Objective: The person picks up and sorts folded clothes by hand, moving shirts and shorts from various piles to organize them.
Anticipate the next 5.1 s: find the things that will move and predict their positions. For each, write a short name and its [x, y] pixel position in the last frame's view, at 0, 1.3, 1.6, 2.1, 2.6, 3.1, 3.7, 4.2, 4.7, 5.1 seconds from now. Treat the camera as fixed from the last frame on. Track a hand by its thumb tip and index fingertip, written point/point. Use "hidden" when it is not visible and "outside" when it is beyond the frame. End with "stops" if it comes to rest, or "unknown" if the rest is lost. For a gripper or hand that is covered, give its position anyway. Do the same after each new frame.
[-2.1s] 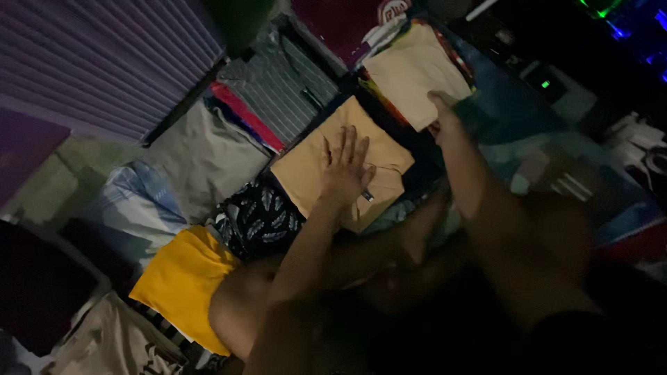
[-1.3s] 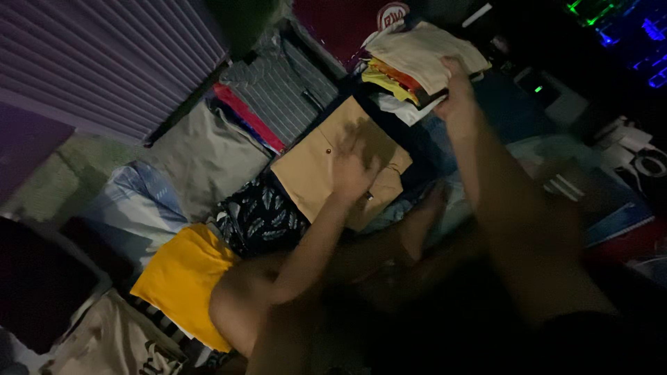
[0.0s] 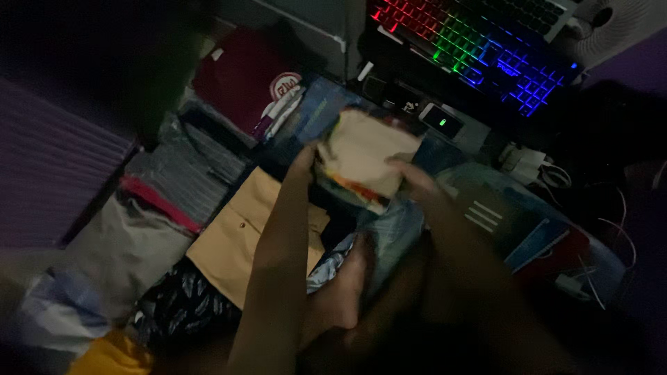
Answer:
cream folded garment: [369, 152] [362, 159] [360, 165] [226, 186] [183, 171] [181, 170] [172, 178] stops
red-orange patterned garment: [360, 191] [343, 162] [343, 162] [343, 162] [343, 162] [343, 162] [365, 158] [364, 157] [354, 164] [282, 177]
lemon yellow folded shirt: [336, 182] hidden hidden hidden hidden hidden hidden hidden [382, 163] [382, 163]
left hand: [320, 137]/[329, 147] [335, 140]/[326, 134] [319, 142]/[342, 149] [180, 184]/[170, 175] [179, 167]/[157, 147] [190, 169]/[170, 147] [351, 156]/[331, 138] [349, 156]/[316, 137] [327, 137]/[331, 143] [237, 162]/[232, 144]
right hand: [397, 167]/[384, 162] [372, 160]/[388, 130] [363, 171]/[374, 131] [237, 206]/[252, 170] [193, 204]/[180, 164] [205, 208]/[196, 169] [380, 172]/[398, 157] [377, 162]/[380, 157] [364, 172]/[358, 160] [306, 199]/[305, 189]

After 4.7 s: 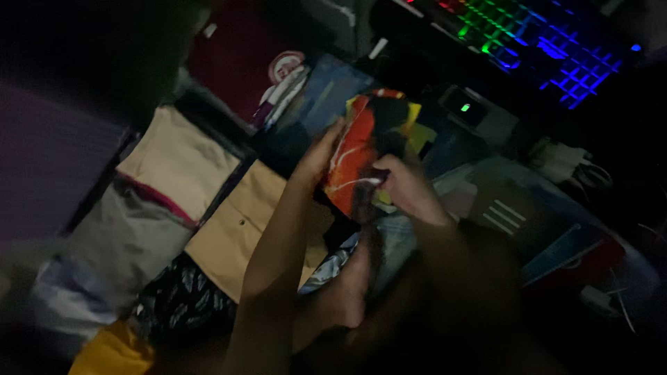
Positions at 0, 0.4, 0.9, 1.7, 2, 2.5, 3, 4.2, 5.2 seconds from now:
red-orange patterned garment: [369, 151] [290, 165] [190, 169] [169, 165] [176, 166] [176, 166] [176, 166] [176, 166] hidden
lemon yellow folded shirt: [415, 151] [415, 151] [415, 151] [415, 151] [376, 146] [376, 148] [374, 150] [184, 162] [156, 168]
left hand: [339, 120]/[343, 125] [240, 150]/[235, 128] [159, 157]/[139, 126] [194, 146]/[157, 124] [327, 144]/[323, 126] [366, 152]/[345, 125] [369, 143]/[341, 122] [135, 167]/[112, 133] [201, 156]/[176, 129]
right hand: [379, 161]/[373, 147] [315, 192]/[315, 179] [219, 190]/[227, 149] [205, 184]/[191, 144] [361, 153]/[368, 139] [391, 156]/[426, 132] [384, 153]/[410, 127] [197, 197]/[200, 154] [222, 178]/[212, 144]

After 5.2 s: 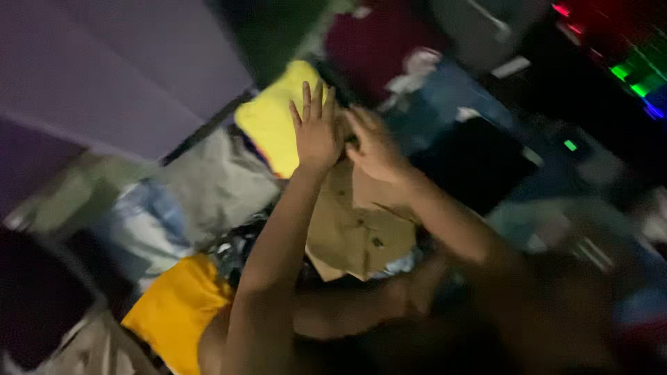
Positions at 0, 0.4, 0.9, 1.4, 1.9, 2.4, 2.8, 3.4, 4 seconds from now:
black folded garment: [479, 165] [496, 160] [493, 162] [491, 164] [477, 160] [453, 153] [307, 116] [299, 123] [307, 107]
white folded shirt: [476, 210] [476, 210] [476, 210] [476, 210] [476, 210] [476, 210] [476, 210] [476, 210] [503, 161]
left hand: [339, 118]/[330, 86] [474, 152]/[462, 124] [472, 160]/[452, 131] [470, 153]/[453, 123] [470, 148]/[456, 129] [419, 139]/[400, 128] [304, 98]/[279, 62] [294, 85]/[266, 62] [493, 150]/[475, 115]
right hand: [349, 145]/[351, 111] [498, 179]/[533, 159] [504, 174]/[537, 158] [502, 171]/[517, 159] [486, 169]/[481, 152] [483, 177]/[464, 165] [339, 140]/[337, 137] [337, 131]/[344, 130] [516, 172]/[556, 157]

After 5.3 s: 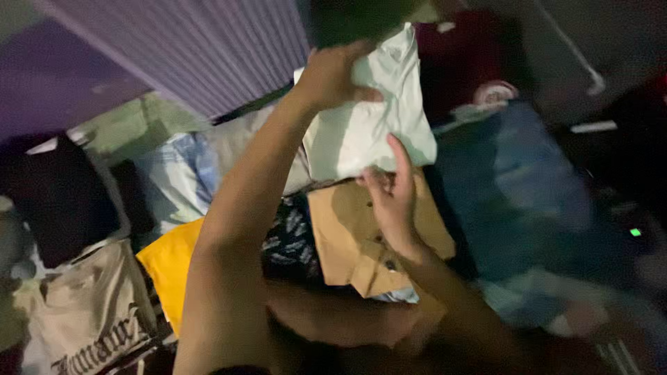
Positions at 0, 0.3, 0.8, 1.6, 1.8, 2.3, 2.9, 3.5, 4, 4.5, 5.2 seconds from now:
white folded shirt: [367, 109] [329, 102] [319, 93] [318, 118] [318, 118] [318, 118] [318, 118] [318, 118] hidden hidden hidden
tan buttoned polo shirt: [373, 234] [373, 234] [373, 234] [368, 202] [370, 202] [368, 206] [379, 216] [383, 220] [332, 90] [322, 110] [322, 110]
left hand: [378, 102]/[372, 43] [325, 88]/[305, 50] [332, 99]/[320, 71] [329, 201]/[308, 173] [332, 202]/[307, 173] [335, 201]/[302, 183] [346, 203]/[351, 190] [343, 211]/[343, 181] [298, 29]/outside [353, 192]/[339, 156] [350, 222]/[328, 182]
right hand: [366, 172]/[387, 140] [347, 150]/[366, 118] [339, 122]/[340, 94] [398, 201]/[429, 174] [403, 198]/[432, 175] [406, 203]/[419, 180] [418, 205]/[424, 184] [435, 224]/[448, 195] [355, 145]/[380, 128] [376, 180]/[380, 163] [411, 195]/[446, 173]

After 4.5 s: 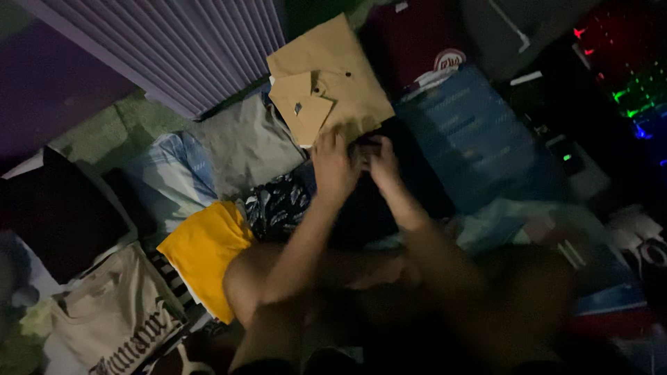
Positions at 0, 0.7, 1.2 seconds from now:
left hand: [354, 152]/[342, 120] [346, 187]/[327, 151] [336, 160]/[315, 143]
right hand: [368, 149]/[370, 135] [398, 160]/[425, 143] [397, 178]/[417, 155]

